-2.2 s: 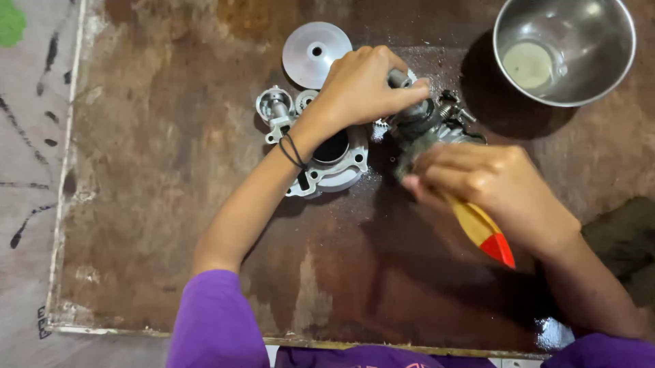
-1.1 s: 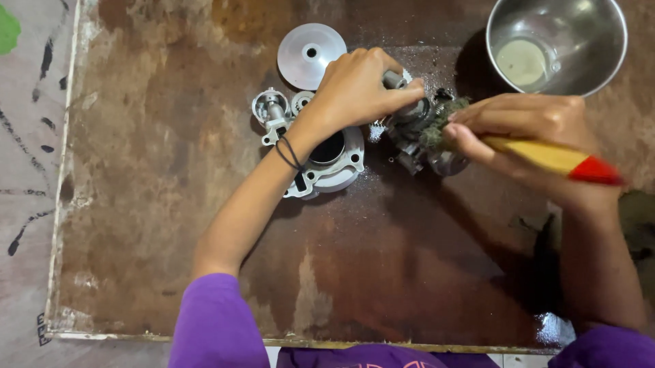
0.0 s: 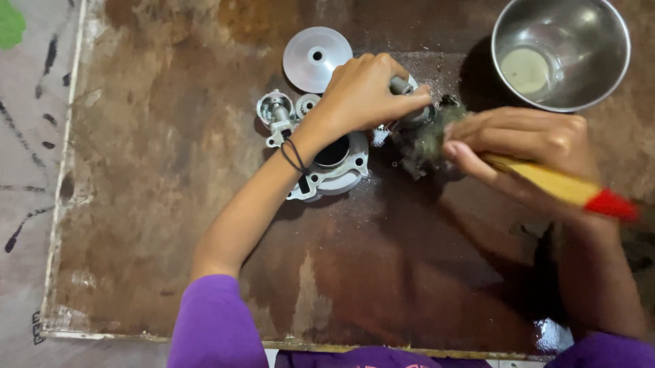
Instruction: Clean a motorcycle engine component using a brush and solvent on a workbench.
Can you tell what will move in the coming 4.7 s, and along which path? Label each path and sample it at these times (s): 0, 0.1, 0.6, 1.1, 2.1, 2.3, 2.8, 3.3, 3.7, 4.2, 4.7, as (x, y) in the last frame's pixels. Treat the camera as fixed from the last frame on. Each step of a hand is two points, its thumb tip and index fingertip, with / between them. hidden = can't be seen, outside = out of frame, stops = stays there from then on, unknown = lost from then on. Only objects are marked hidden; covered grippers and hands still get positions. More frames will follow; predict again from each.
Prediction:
wooden brush with red tip: (524, 172) (523, 168) (550, 155) (556, 143) (551, 137) (574, 141) (559, 182) (494, 233) (490, 247) (496, 237) (492, 226)
left hand: (428, 96)/(403, 81) (430, 94)/(400, 91) (432, 93)/(403, 92) (430, 94)/(404, 92) (429, 98)/(404, 84) (428, 94)/(402, 90) (419, 90)/(399, 80) (411, 64)/(392, 62) (414, 64)/(394, 68) (417, 64)/(399, 67) (418, 66)/(400, 65)
right hand: (451, 144)/(454, 146) (455, 145)/(460, 145) (469, 126)/(467, 125) (476, 113)/(475, 126) (478, 124)/(474, 123) (503, 134)/(505, 138) (488, 162)/(492, 156) (443, 208)/(458, 203) (435, 234)/(439, 220) (441, 217)/(444, 201) (425, 195)/(435, 179)

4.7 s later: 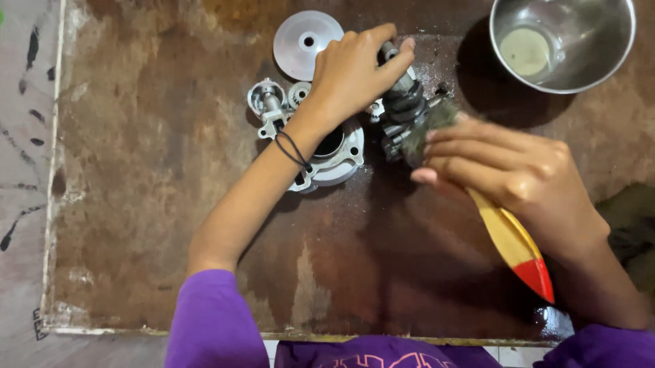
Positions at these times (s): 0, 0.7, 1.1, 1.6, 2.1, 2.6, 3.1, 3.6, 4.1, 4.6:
wooden brush with red tip: (489, 211) (477, 212) (487, 214) (495, 209) (514, 180) (520, 211) (486, 231) (500, 221) (500, 230) (486, 236)
right hand: (420, 180)/(431, 163) (411, 189)/(412, 177) (416, 201)/(414, 187) (431, 196)/(427, 181) (447, 149)/(452, 140) (449, 190)/(446, 178) (441, 213)/(435, 195) (440, 192)/(448, 171) (453, 214)/(447, 198) (445, 212)/(421, 190)

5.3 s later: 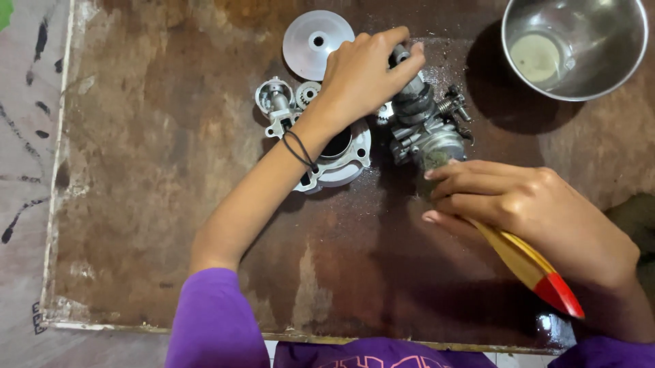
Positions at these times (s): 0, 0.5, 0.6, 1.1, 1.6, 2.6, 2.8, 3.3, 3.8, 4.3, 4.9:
wooden brush with red tip: (497, 237) (514, 219) (497, 238) (517, 222) (531, 219) (547, 214) (571, 202) (558, 209) (553, 207) (516, 215) (504, 178)
carburetor with intake pipe: (423, 119) (420, 118) (421, 118) (418, 115) (417, 114) (410, 114) (411, 114) (413, 115) (409, 115) (411, 121) (420, 121)
left hand: (422, 50)/(404, 50) (414, 47)/(401, 46) (415, 48)/(400, 50) (411, 44)/(399, 47) (405, 46)/(396, 44) (400, 44)/(393, 45) (404, 45)/(395, 47) (407, 45)/(397, 48) (408, 47)/(398, 47) (416, 57)/(406, 53) (432, 62)/(409, 59)
right hand: (452, 225)/(438, 202) (449, 193)/(448, 183) (436, 223)/(431, 202) (454, 194)/(453, 181) (459, 201)/(460, 190) (461, 197)/(464, 185) (485, 186)/(490, 186) (472, 201)/(478, 191) (471, 195)/(473, 185) (438, 200)/(438, 185) (444, 147)/(447, 141)

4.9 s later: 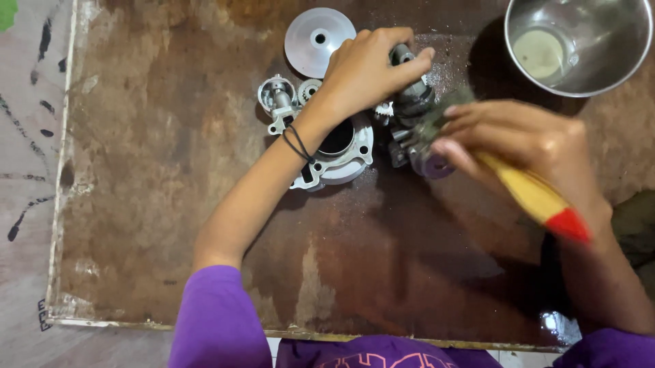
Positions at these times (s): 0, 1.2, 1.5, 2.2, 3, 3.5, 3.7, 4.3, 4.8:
wooden brush with red tip: (504, 174) (472, 196) (493, 188) (532, 173) (551, 145) (549, 137) (551, 119) (553, 103) (555, 104)
left hand: (432, 57)/(409, 55) (437, 69)/(408, 54) (440, 71)/(409, 56) (439, 72)/(409, 53) (438, 70)/(409, 56) (431, 62)/(407, 64) stops
right hand: (443, 143)/(447, 137) (414, 173)/(425, 166) (429, 169)/(429, 161) (455, 152)/(459, 144) (472, 140)/(472, 129) (463, 121)/(465, 113) (474, 97)/(472, 99) (482, 81)/(479, 90) (483, 89)/(486, 102)

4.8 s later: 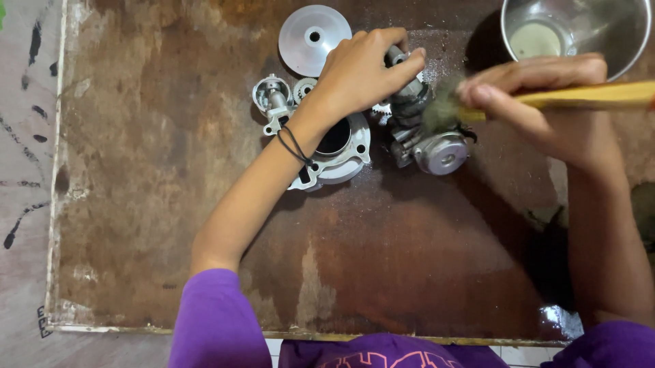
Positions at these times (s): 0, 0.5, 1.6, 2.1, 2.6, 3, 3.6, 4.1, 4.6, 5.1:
wooden brush with red tip: (551, 99) (548, 114) (523, 151) (541, 126) (513, 166) (512, 160) (509, 166) (519, 151) (540, 146) (548, 115)
left hand: (423, 59)/(402, 56) (423, 58)/(402, 55) (424, 58)/(400, 56) (425, 56)/(400, 58) (423, 58)/(399, 60) (423, 59)/(401, 60) (424, 60)/(402, 61) (423, 59)/(400, 59) (424, 60)/(401, 60) (419, 51)/(373, 54)
right hand: (478, 85)/(481, 99) (468, 108)/(469, 117) (450, 114)/(451, 106) (465, 95)/(464, 93) (434, 149)/(435, 143) (435, 140)/(436, 135) (438, 154)/(438, 140) (456, 113)/(458, 105) (455, 134)/(450, 134) (470, 109)/(467, 118)

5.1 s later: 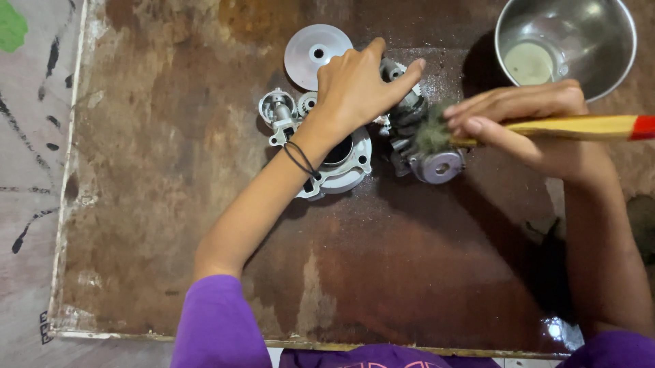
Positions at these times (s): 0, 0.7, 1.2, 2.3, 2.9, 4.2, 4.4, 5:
wooden brush with red tip: (542, 127) (538, 107) (536, 93) (549, 124) (548, 124) (549, 125) (550, 127) (554, 128)
carburetor with intake pipe: (416, 130) (407, 139) (407, 142) (417, 139) stops
aluminium cylinder block: (334, 159) (334, 159) (334, 159) (334, 159) (334, 159) (334, 159) (327, 157) (335, 87)
round silver pulley disc: (318, 56) (318, 56) (318, 56) (318, 56) (318, 56) (318, 56) (318, 56) (335, 2)
metal piston with camshaft: (276, 108) (276, 108) (276, 108) (276, 108) (276, 108) (276, 108) (276, 108) (273, 74)
left hand: (420, 66)/(376, 69) (426, 74)/(405, 63) (436, 83)/(421, 58) (450, 107)/(459, 50) (450, 102)/(452, 61) (402, 163)/(380, 88) (371, 191)/(359, 127) (377, 129)/(373, 61)
right hand: (469, 121)/(466, 129) (473, 100)/(466, 111) (481, 84)/(472, 101) (478, 137)/(474, 142) (481, 135)/(477, 136) (471, 130)/(466, 130) stops

